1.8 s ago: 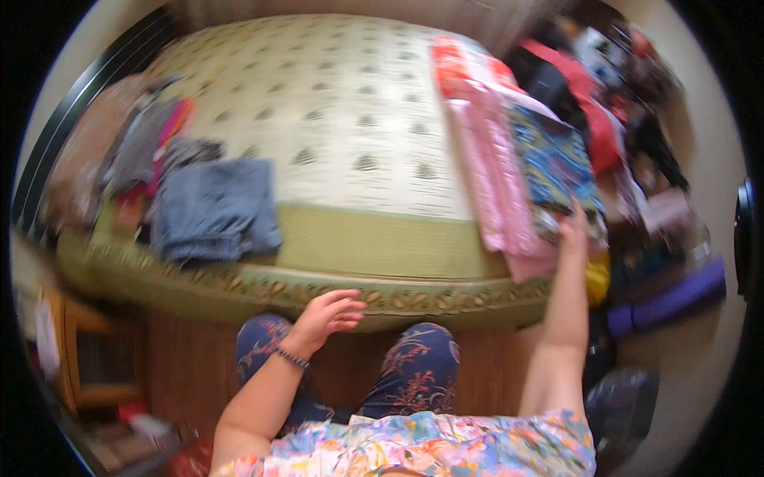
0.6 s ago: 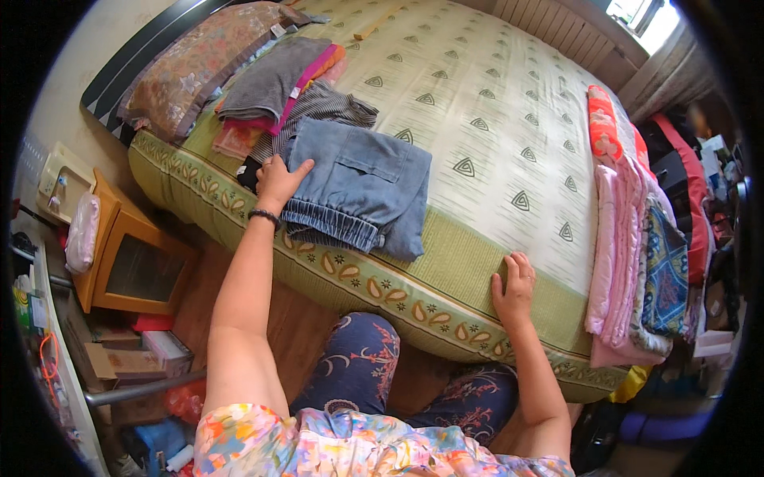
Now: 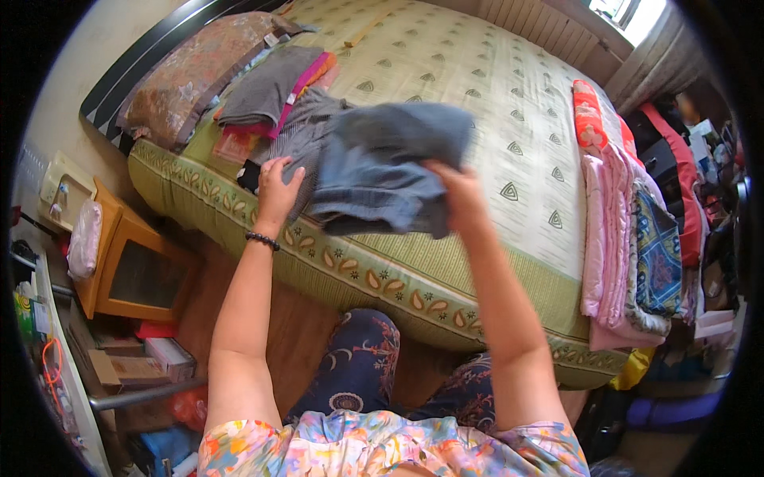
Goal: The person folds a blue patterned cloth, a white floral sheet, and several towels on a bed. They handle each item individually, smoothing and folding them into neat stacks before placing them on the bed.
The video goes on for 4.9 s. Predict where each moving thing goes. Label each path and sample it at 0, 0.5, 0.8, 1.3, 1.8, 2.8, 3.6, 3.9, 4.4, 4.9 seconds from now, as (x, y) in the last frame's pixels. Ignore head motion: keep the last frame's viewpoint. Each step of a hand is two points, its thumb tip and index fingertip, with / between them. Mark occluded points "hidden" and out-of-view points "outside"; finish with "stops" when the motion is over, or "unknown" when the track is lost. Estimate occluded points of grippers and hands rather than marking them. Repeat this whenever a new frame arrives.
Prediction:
folded blue denim pants: (388, 167) (526, 230) (529, 250) (566, 220) (584, 251) (530, 246) stops
striped shirt with black panel: (296, 137) (312, 138) (317, 139) (348, 301) (353, 313) (609, 243) (573, 248) stops
gray towel: (269, 86) (269, 86) (269, 86) (269, 86) (269, 86) (269, 86) (285, 81) (290, 83) (394, 207) (416, 230)
magenta towel: (298, 88) (298, 88) (298, 88) (298, 88) (298, 88) (298, 88) (307, 89) (321, 93) (437, 274) (451, 191)
orange towel: (325, 64) (325, 64) (325, 64) (325, 64) (325, 64) (325, 64) (331, 68) (242, 120) (332, 200) (336, 174)
pale pink patterned towel: (236, 144) (236, 144) (236, 144) (236, 144) (236, 144) (236, 144) (289, 132) (327, 131) (454, 277) (443, 269)
left hand: (305, 172)/(290, 158) (315, 170)/(307, 149) (289, 148)/(295, 140) (296, 267)/(326, 268) (293, 283)/(331, 277) (583, 258)/(584, 234) (280, 152)/(285, 141) (338, 149)/(344, 143) (475, 325)/(491, 306) (364, 203)/(361, 188)
right hand: (436, 164)/(436, 159) (552, 266)/(545, 262) (553, 280)/(546, 274) (595, 216)/(587, 201) (578, 270)/(570, 259) (637, 249)/(640, 224) (540, 240)/(558, 223) (539, 239)/(558, 223) (527, 236)/(539, 223) (437, 260)/(450, 239)

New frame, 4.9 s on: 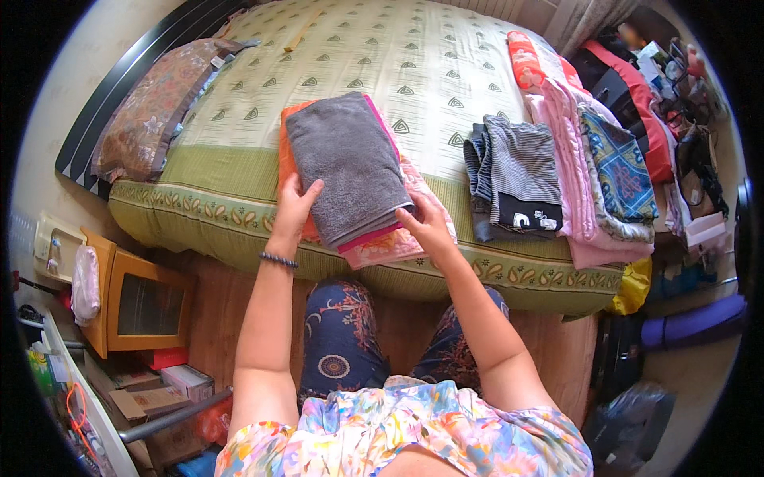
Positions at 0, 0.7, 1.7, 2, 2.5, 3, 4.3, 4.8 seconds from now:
gray towel: (346, 165) (341, 90) (333, 154) (337, 142) (338, 65) (351, 85) (361, 174) (380, 182)
magenta towel: (384, 143) (361, 142) (370, 164) (357, 193) (342, 82) (355, 103) (400, 176) (412, 187)
orange towel: (292, 161) (292, 161) (292, 161) (377, 192) (341, 144) (348, 159) (396, 150) (417, 180)
yellow and white towel: hidden (395, 184) (395, 184) (391, 190) (393, 205) (498, 209) (494, 202) (494, 202)
pale pink patterned towel: (406, 233) (406, 233) (406, 233) (406, 233) (406, 233) (406, 233) (406, 233) (408, 255)
left hand: (321, 177)/(317, 168) (284, 76)/(307, 73) (278, 166)/(286, 172) (276, 160)/(289, 155) (274, 94)/(300, 86) (294, 102)/(320, 93) (334, 207)/(335, 204) (334, 217)/(332, 211)
right hand: (397, 212)/(406, 192) (429, 221)/(425, 216) (415, 226)/(414, 221) (399, 218)/(402, 209) (412, 200)/(402, 190) (547, 221)/(546, 205) (406, 192)/(409, 187) (414, 216)/(424, 209)

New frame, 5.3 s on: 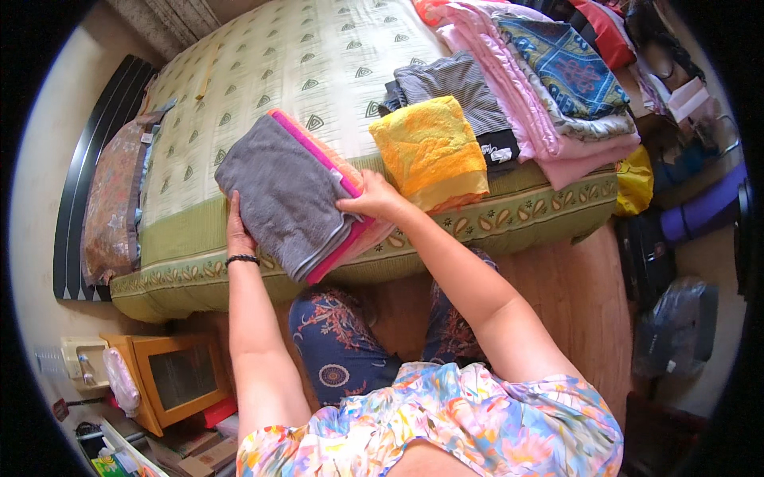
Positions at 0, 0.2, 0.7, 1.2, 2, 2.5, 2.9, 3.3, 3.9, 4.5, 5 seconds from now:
gray towel: (284, 193) (279, 173) (256, 190) (256, 190) (256, 190) (256, 190) (256, 190) (256, 190) (256, 190) (263, 180) (239, 229)
magenta towel: (332, 173) (324, 166) (309, 169) (309, 169) (309, 169) (309, 169) (309, 169) (309, 169) (309, 169) (304, 153) (215, 198)
orange towel: (334, 159) (338, 166) (294, 161) stops
yellow and white towel: (430, 155) (430, 155) (430, 155) (427, 165) (417, 259) (339, 238) (279, 268) (319, 252) (445, 138) (445, 140) (435, 123)
pale pink patterned towel: (366, 238) (347, 238) (331, 246) stops
left hand: (239, 190)/(257, 188) (238, 161)/(231, 148) (316, 180)/(288, 157) (361, 224)/(363, 209) (381, 258)/(358, 221) (287, 239)/(303, 205) (198, 252)/(223, 219) (219, 219)/(242, 191) (300, 150)/(276, 133) (327, 167)/(281, 149) (200, 195)/(215, 184)
right hand: (341, 204)/(363, 178) (332, 216)/(347, 179) (425, 176)/(439, 145) (449, 160)/(446, 150) (449, 229)/(430, 217) (415, 256)/(425, 193) (358, 344)/(341, 328) (403, 328)/(384, 297) (483, 167)/(482, 151) (483, 145)/(471, 139) (459, 95)/(439, 92)

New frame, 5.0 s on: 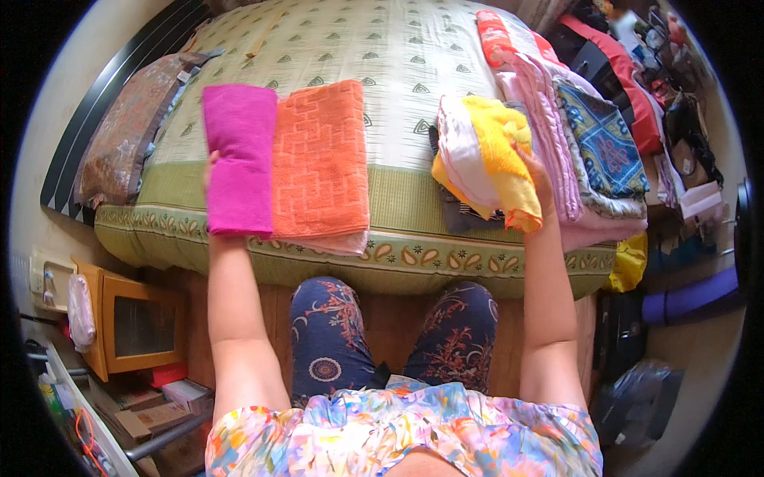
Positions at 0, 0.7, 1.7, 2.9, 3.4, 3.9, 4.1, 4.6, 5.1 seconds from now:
gray towel: (257, 206) (211, 247) (218, 141) (291, 140) (297, 139) (297, 139) (297, 139) (306, 142) (385, 8)
magenta towel: (240, 160) (189, 299) (276, 131) (325, 138) (335, 127) (335, 127) (335, 127) (348, 138) (387, 26)
orange towel: (320, 159) (320, 159) (320, 159) (320, 159) (320, 159) (320, 159) (320, 159) (357, 159) (268, 87)
yellow and white towel: (487, 159) (201, 76) (319, 168) (337, 179) (349, 166) (328, 240) (328, 240) (321, 233) (398, 65)
pale pink patterned towel: (334, 243) (334, 243) (334, 243) (334, 243) (334, 243) (334, 243) (334, 243) (340, 246) (434, 97)
left hand: (222, 151)/(241, 145) (156, 291)/(177, 269) (287, 124)/(278, 126) (313, 160)/(310, 140) (330, 161)/(322, 137) (338, 170)/(320, 142) (307, 159)/(291, 144) (257, 185)/(273, 186) (270, 42)/(301, 41)
right hand: (513, 140)/(494, 131) (302, 13)/(273, 20) (343, 203)/(352, 175) (344, 127)/(336, 111) (343, 85)/(347, 80) (345, 101)/(357, 81) (356, 156)/(379, 139) (341, 175)/(338, 166) (450, 27)/(417, 29)

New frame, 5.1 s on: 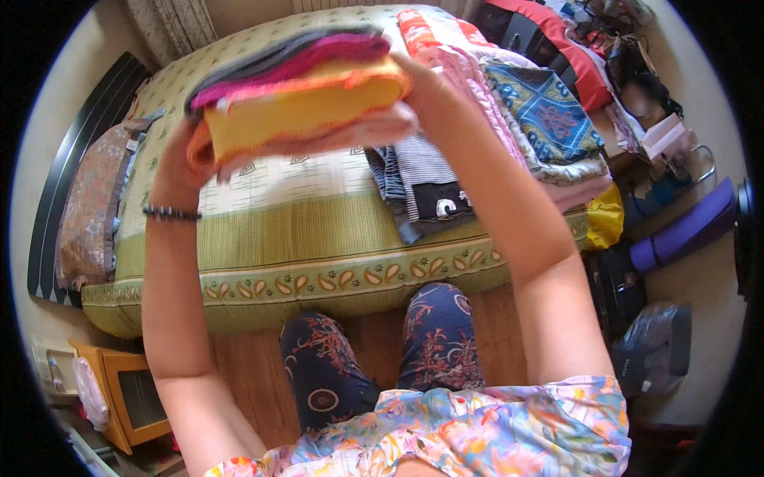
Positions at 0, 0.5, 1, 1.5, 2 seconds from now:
gray towel: (281, 55) (444, 118) (447, 144) (428, 169) (428, 169)
magenta towel: (292, 68) (462, 186) (474, 208) (466, 219) (466, 219)
orange towel: (205, 149) (389, 160) (393, 165) (390, 191) (390, 191)
yellow and white towel: (304, 107) (466, 207) (465, 228) (468, 240) (468, 240)
pale pink patterned towel: (334, 135) (484, 224) (478, 236) hidden hidden
left hand: (195, 109)/(223, 100) (402, 148)/(407, 144) (416, 178)/(407, 161) (350, 317)/(354, 318) unknown
right hand: (357, 48)/(327, 59) (501, 143)/(479, 141) (489, 169)/(478, 166) (469, 262)/(468, 257) (432, 283)/(431, 274)

